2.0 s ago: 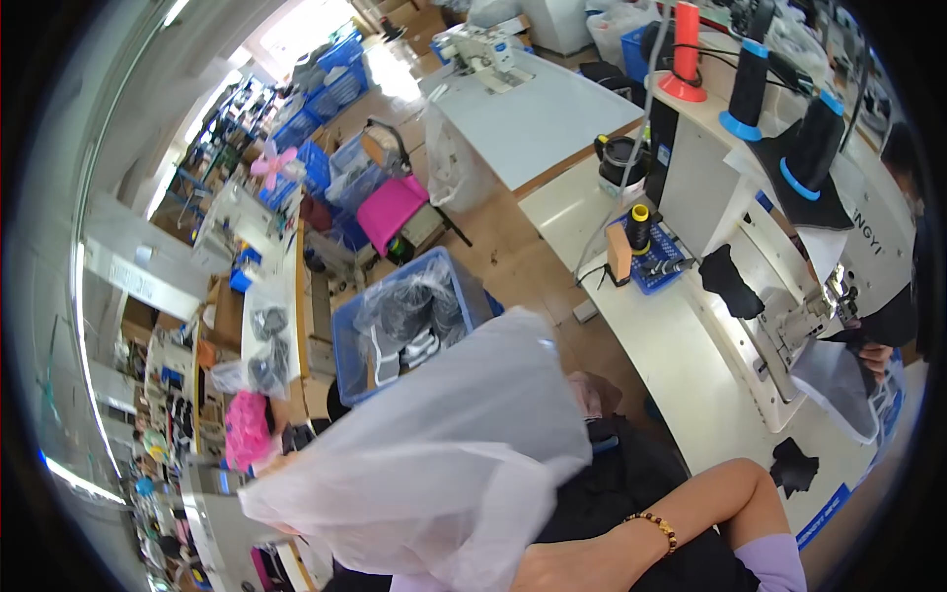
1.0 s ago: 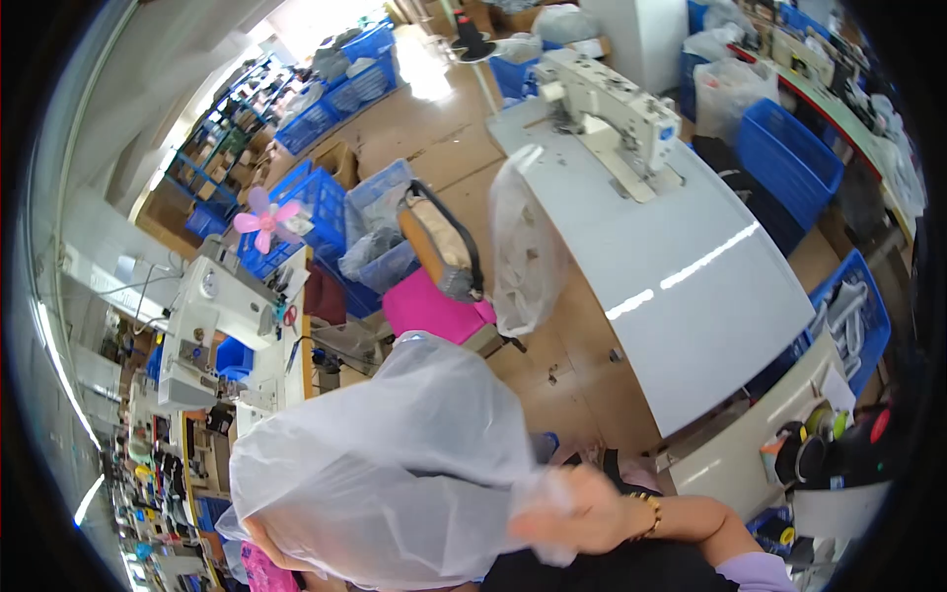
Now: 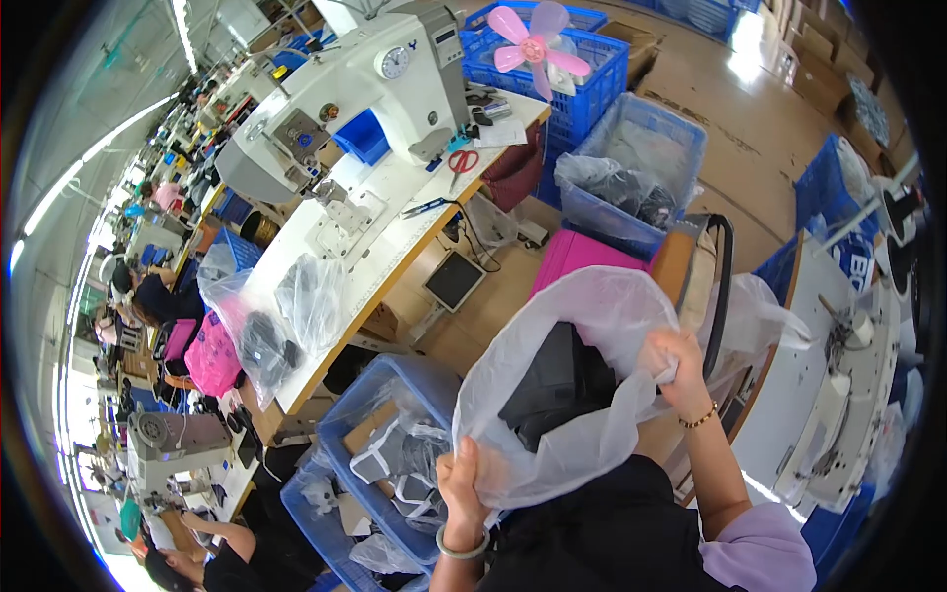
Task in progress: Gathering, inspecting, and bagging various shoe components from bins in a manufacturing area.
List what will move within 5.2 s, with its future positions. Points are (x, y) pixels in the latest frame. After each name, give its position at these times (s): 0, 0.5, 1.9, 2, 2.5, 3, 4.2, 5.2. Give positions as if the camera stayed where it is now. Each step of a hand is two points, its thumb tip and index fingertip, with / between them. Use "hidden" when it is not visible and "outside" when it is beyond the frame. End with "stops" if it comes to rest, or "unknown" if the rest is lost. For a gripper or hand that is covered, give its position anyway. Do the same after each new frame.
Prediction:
large translucent white bag of black pieces: (562, 388) (599, 323) (599, 320) (598, 317) (600, 318) (605, 318) (565, 311) (288, 513)
left hand: (462, 436)/(478, 481) (545, 318)/(545, 347) (564, 331)/(549, 354) (565, 326)/(551, 348) (533, 287)/(532, 315) (542, 292)/(537, 320) (528, 301)/(525, 324) (326, 521)/(333, 520)
right hand: (655, 341)/(656, 356) (657, 330)/(664, 338) (590, 317)/(594, 307) (589, 313)/(593, 303) (583, 309)/(607, 313) (595, 314)/(604, 309) (657, 285)/(671, 268) (409, 490)/(421, 500)

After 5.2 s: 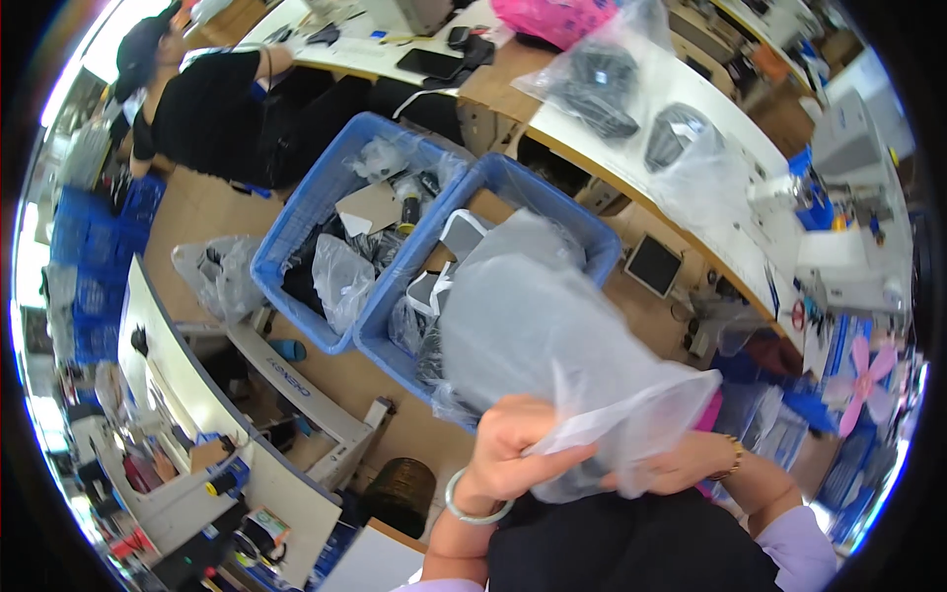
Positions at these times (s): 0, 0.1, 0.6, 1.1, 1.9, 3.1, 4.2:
large translucent white bag of black pieces: (555, 348) (492, 363) (459, 327) (448, 288) (448, 288) (448, 288) (454, 296)
grey white-trimmed shoe uppers with cardboard sheet: (462, 244) (462, 244) (491, 258) (483, 272) (466, 219) (405, 259) (368, 225)
left hand: (587, 448)/(586, 447) (545, 453)/(538, 457) (539, 428)/(537, 454) (454, 319)/(439, 325) (412, 228)/(396, 233) (343, 282)/(339, 289) (555, 320)/(480, 304)
right hand: (624, 482)/(600, 485) (582, 479)/(567, 479) (528, 243)/(528, 212) (514, 231)/(514, 231) (547, 163)/(543, 160) (455, 216)/(462, 207) (543, 276)/(518, 285)

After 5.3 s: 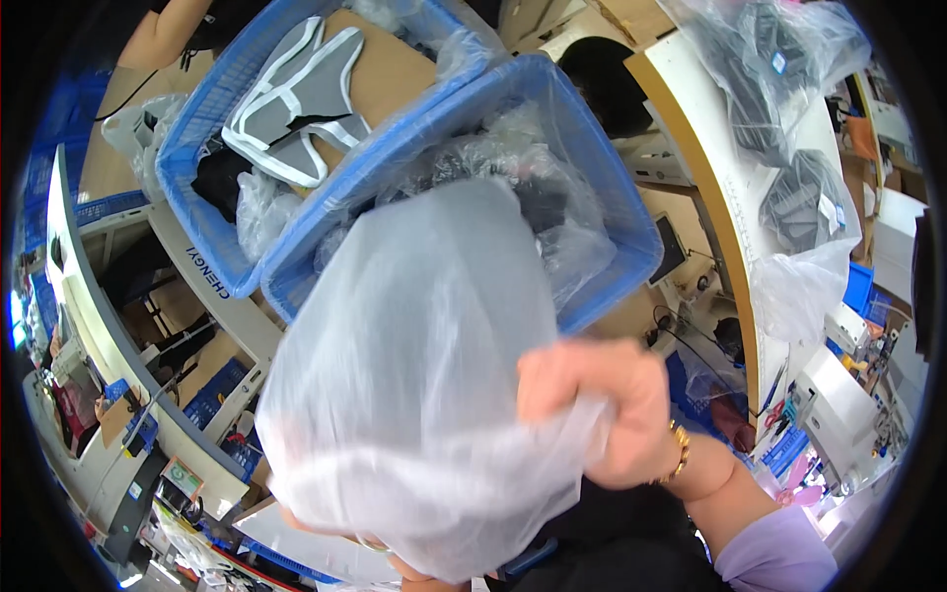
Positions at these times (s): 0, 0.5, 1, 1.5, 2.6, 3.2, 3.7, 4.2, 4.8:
large translucent white bag of black pieces: (429, 377) (532, 198) (566, 176) (555, 206) stops
wide clear bag of dark shoe parts: (460, 251) (460, 251) (460, 251) (487, 296) (475, 299) (474, 295) (476, 291) (472, 286) (472, 284)
narrow clear bag of dark shoe parts: (440, 361) (440, 361) (440, 361) (415, 316) (393, 317) (390, 319) (392, 313) stops
left hand: (333, 423)/(294, 375) (483, 157)/(486, 172) (413, 287)/(384, 277) (490, 358)/(477, 368) (426, 377)/(414, 371) (434, 368)/(426, 359) (434, 356)/(435, 352) (429, 346)/(425, 349) (421, 337)/(417, 335)
right hand: (522, 429)/(544, 424) (624, 248)/(606, 204) (631, 310)/(627, 281) (515, 377)/(495, 340) (437, 368)/(427, 359) (435, 353)/(441, 348) (441, 356)/(438, 346) (440, 349)/(438, 342) (435, 347)/(438, 340)

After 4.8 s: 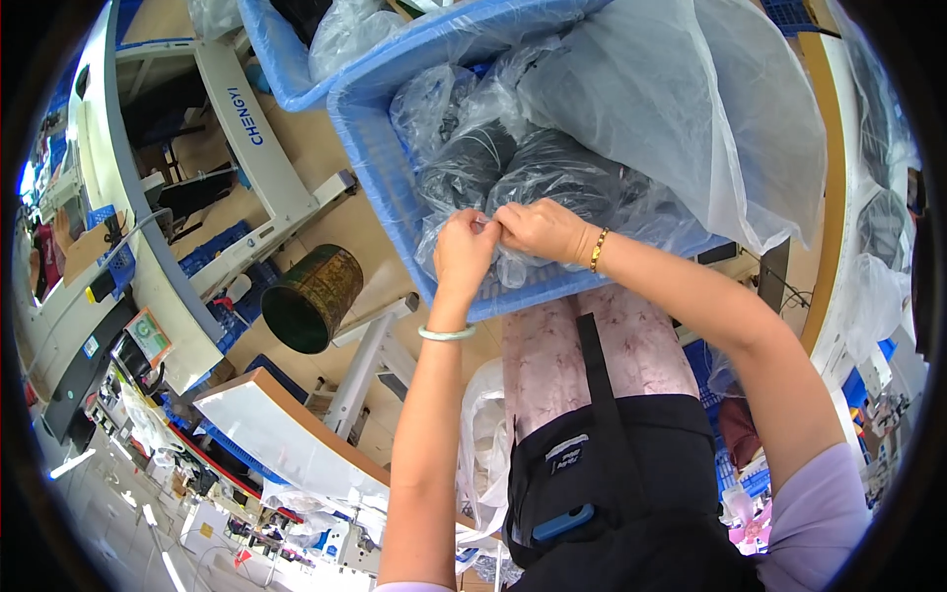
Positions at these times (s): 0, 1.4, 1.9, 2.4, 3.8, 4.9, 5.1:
wide clear bag of dark shoe parts: (555, 181) (567, 189) (568, 197) (568, 192) (559, 184) (577, 185) (571, 202)
narrow clear bag of dark shoe parts: (466, 170) (470, 174) (471, 177) (473, 178) (466, 175) (477, 177) (464, 205)
left hand: (485, 222)/(476, 220) (491, 246)/(480, 239) (479, 257)/(477, 261) (476, 260)/(479, 261) (481, 229)/(486, 228) (479, 267)/(477, 237) (411, 258)/(398, 237)
right hand: (502, 235)/(510, 227) (514, 257)/(508, 246) (516, 269)/(516, 263) (500, 256)/(499, 252) (498, 232)/(504, 223) (504, 247)/(515, 227) (584, 248)/(589, 236)

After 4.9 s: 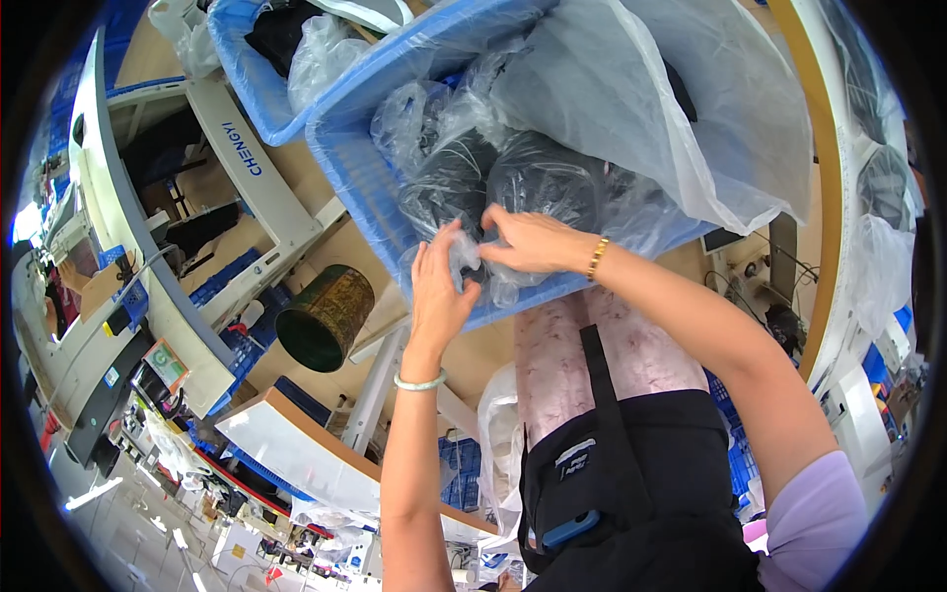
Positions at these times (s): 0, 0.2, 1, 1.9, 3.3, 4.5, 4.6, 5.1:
large translucent white bag of black pieces: (658, 107) (658, 107) (658, 107) (658, 107) (658, 107) (676, 109) (675, 112) (694, 127)
wide clear bag of dark shoe parts: (545, 185) (537, 203) (571, 207) (575, 195) (617, 273) (681, 266) (681, 266) (572, 261)
narrow clear bag of dark shoe parts: (447, 189) (442, 218) (456, 220) stops
stack of black shoe panels: hidden hidden hidden (619, 81) (792, 193) (782, 221) (783, 221) (769, 228)
left hand: (465, 276)/(459, 247) (401, 273)/(386, 255) (523, 278)/(502, 295) (519, 205)/(499, 216) (605, 248)/(585, 281) (639, 138)/(644, 184) (639, 147)/(642, 198) (554, 296)/(561, 278)
right hand: (486, 255)/(497, 234) (564, 247)/(570, 235) (586, 245)/(582, 258) (638, 85)/(632, 79) (821, 193)/(825, 192) (802, 190)/(807, 199) (802, 190)/(808, 199) (795, 200)/(799, 212)

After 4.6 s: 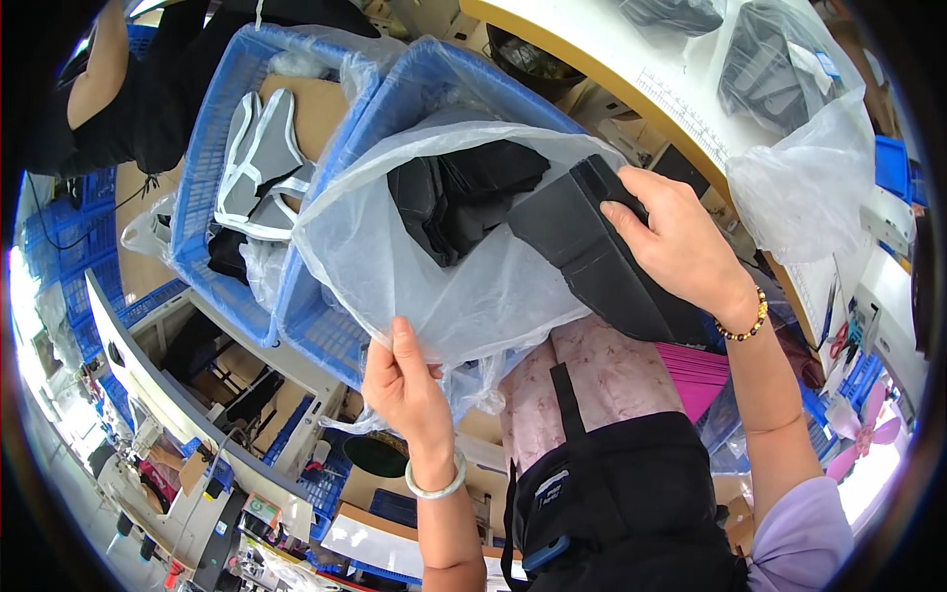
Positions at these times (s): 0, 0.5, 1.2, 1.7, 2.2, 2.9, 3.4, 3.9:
large translucent white bag of black pieces: (447, 237) (472, 233) stops
wide clear bag of dark shoe parts: (476, 382) (468, 365) (479, 325) (469, 312) (475, 332) (477, 348) (447, 347) (449, 352)
stack of black shoe panels: (610, 255) (607, 264) (657, 317) (811, 311) (799, 78) (808, 204) stops
left hand: (391, 328)/(423, 349) (476, 390)/(476, 374) (480, 343)/(434, 313) (456, 317)/(446, 315) (442, 317)/(459, 321) (437, 367)/(432, 334) (488, 385)/(483, 362) (424, 396)/(409, 374)
right hand: (615, 208)/(637, 204) (623, 216)/(646, 216) (697, 297)/(716, 291) (836, 285)/(823, 255) (827, 95)/(803, 75) (511, 383)/(490, 379) (523, 363)/(506, 348) (558, 363)/(542, 348)

